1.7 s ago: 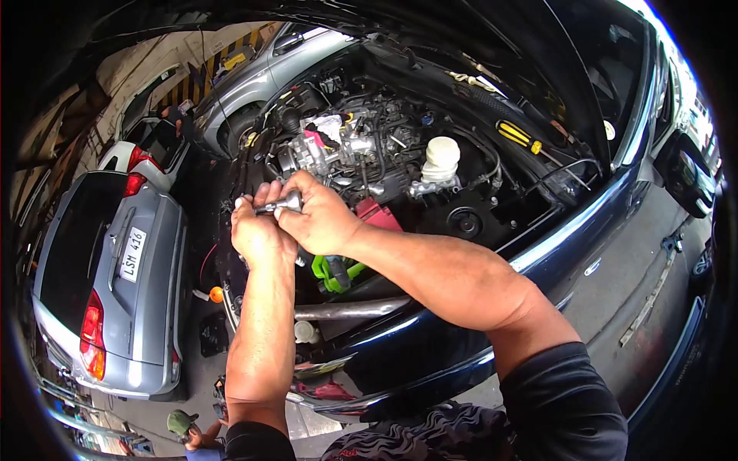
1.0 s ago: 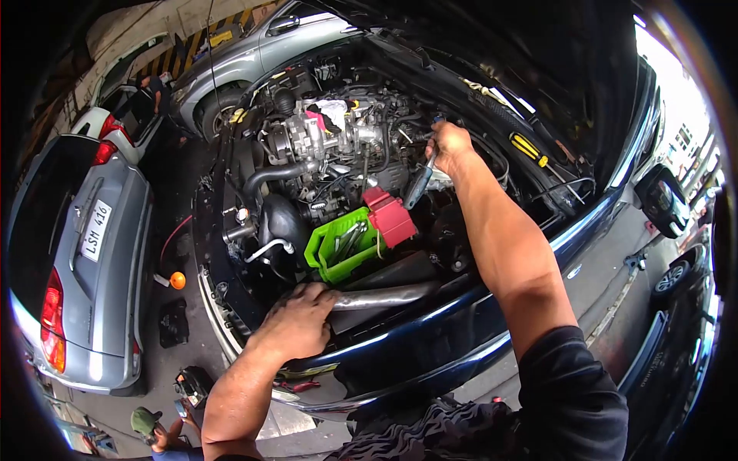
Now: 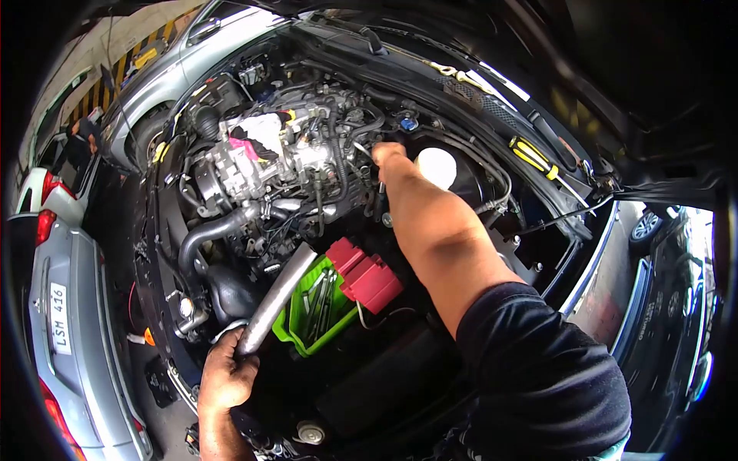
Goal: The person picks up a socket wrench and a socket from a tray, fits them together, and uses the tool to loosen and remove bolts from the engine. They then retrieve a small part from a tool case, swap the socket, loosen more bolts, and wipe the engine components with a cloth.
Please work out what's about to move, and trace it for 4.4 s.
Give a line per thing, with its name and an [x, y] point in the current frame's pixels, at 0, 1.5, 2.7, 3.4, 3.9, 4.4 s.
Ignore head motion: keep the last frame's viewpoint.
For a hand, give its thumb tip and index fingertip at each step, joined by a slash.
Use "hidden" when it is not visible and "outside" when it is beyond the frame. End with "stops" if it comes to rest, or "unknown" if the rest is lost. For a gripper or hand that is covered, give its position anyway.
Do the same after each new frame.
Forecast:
ratchet wrench with extension and socket: [381, 198] hidden hidden hidden [311, 427] [336, 414]
long metal pipe: [274, 300] [285, 295] [306, 324] [298, 324] stops
left hand: [253, 364]/[249, 336] [257, 342]/[251, 315] [286, 354]/[279, 325] outside outside outside
right hand: [375, 156]/[372, 155] [371, 148]/[369, 148] [389, 187]/[390, 173] [362, 89]/[360, 85] [322, 449]/[330, 432] [401, 425]/[355, 412]

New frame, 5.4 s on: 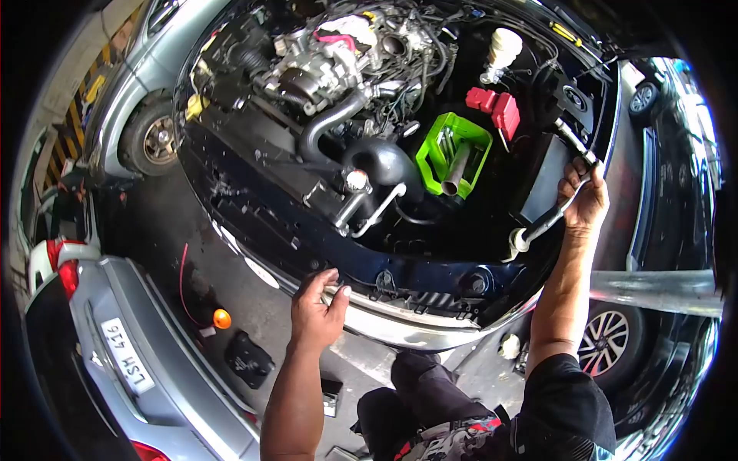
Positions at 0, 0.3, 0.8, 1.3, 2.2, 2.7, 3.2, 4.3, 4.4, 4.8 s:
ratchet wrench with extension and socket: [571, 199] [568, 195] [574, 176] [548, 101] hidden hidden hidden hidden hidden hidden
left hand: [345, 290]/[334, 273] [359, 175]/[350, 152] [361, 32]/[348, 10] [370, 42]/[352, 10] [358, 41]/[353, 11] [360, 45]/[353, 12] [357, 45]/[350, 12] [358, 41]/[352, 10] [362, 41]/[354, 8] [435, 59]/[435, 54]
right hand: [600, 173]/[590, 159] [589, 171]/[586, 151] [591, 168]/[583, 146] [553, 87]/[547, 89] [446, 38]/[454, 38] [441, 40]/[444, 38] [440, 42]/[449, 41] [440, 44]/[437, 49] [438, 44]/[438, 50] [435, 40]/[445, 46]

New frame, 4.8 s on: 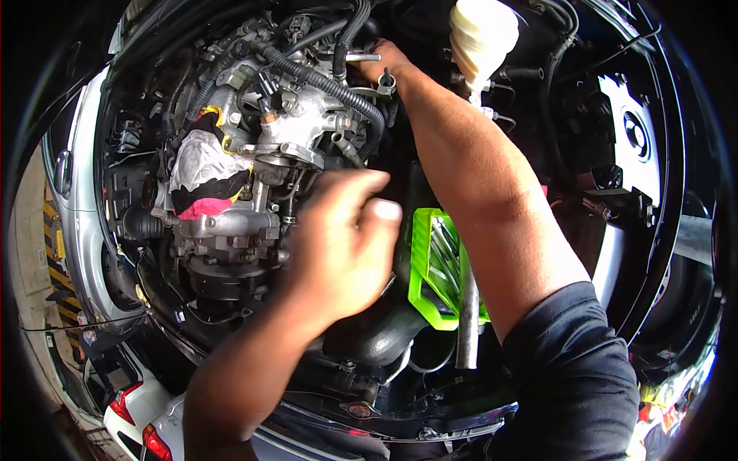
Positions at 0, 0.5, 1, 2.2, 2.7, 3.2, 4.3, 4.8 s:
left hand: [369, 198]/[361, 170] [416, 147]/[404, 141] [409, 135]/[399, 131] [409, 184]/[411, 178] [224, 135]/[188, 125] [224, 135]/[192, 126] [223, 136]/[192, 127] [218, 135]/[189, 126]
right hand: [341, 60]/[363, 56] [339, 50]/[366, 57] [340, 52]/[365, 54] [345, 66]/[358, 62] [355, 66]/[362, 50] [358, 81]/[356, 73] [368, 74]/[377, 77] [428, 62]/[452, 54]

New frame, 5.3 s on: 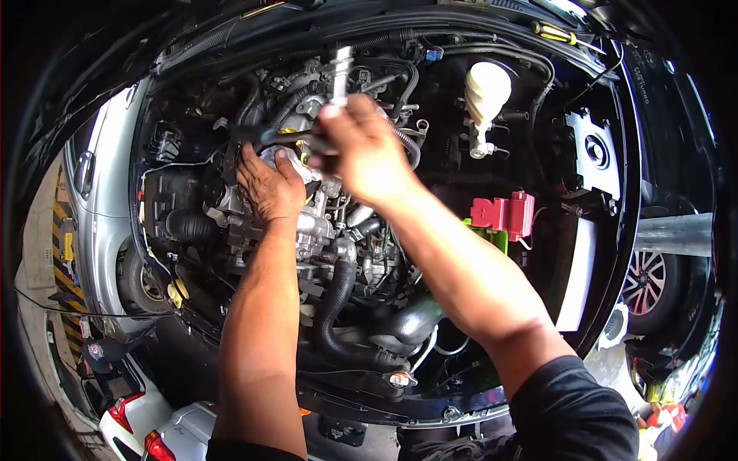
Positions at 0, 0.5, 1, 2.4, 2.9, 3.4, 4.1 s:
ratchet wrench with extension and socket: [311, 136] [283, 123] [292, 119] hidden hidden hidden hidden
left hand: [284, 153]/[245, 141] [295, 160]/[277, 138] [301, 159]/[282, 144] [300, 175]/[281, 162] stops
right hand: [326, 106]/[322, 118] [279, 121]/[279, 136] [284, 125]/[300, 136] [378, 108]/[376, 114] [388, 95]/[385, 104] [390, 96]/[384, 104] [383, 100]/[380, 107]

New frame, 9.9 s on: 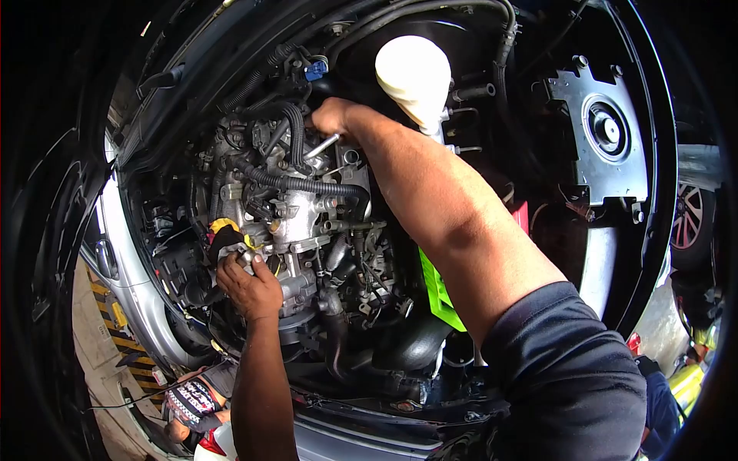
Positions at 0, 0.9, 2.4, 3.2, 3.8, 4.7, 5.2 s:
ratchet wrench with extension and socket: hidden hidden hidden hidden hidden [472, 313] [361, 403]
left hand: [255, 258]/[233, 253] [256, 257]/[233, 252] [256, 258]/[233, 253] [254, 256]/[230, 251] [255, 258]/[230, 251] [248, 267]/[226, 255] [388, 404]/[383, 404]
right hand: [315, 124]/[317, 132] [321, 130]/[326, 127] [318, 136]/[312, 133] [367, 144]/[372, 143] [471, 322]/[457, 303] [474, 323]/[473, 296] [410, 395]/[424, 363]

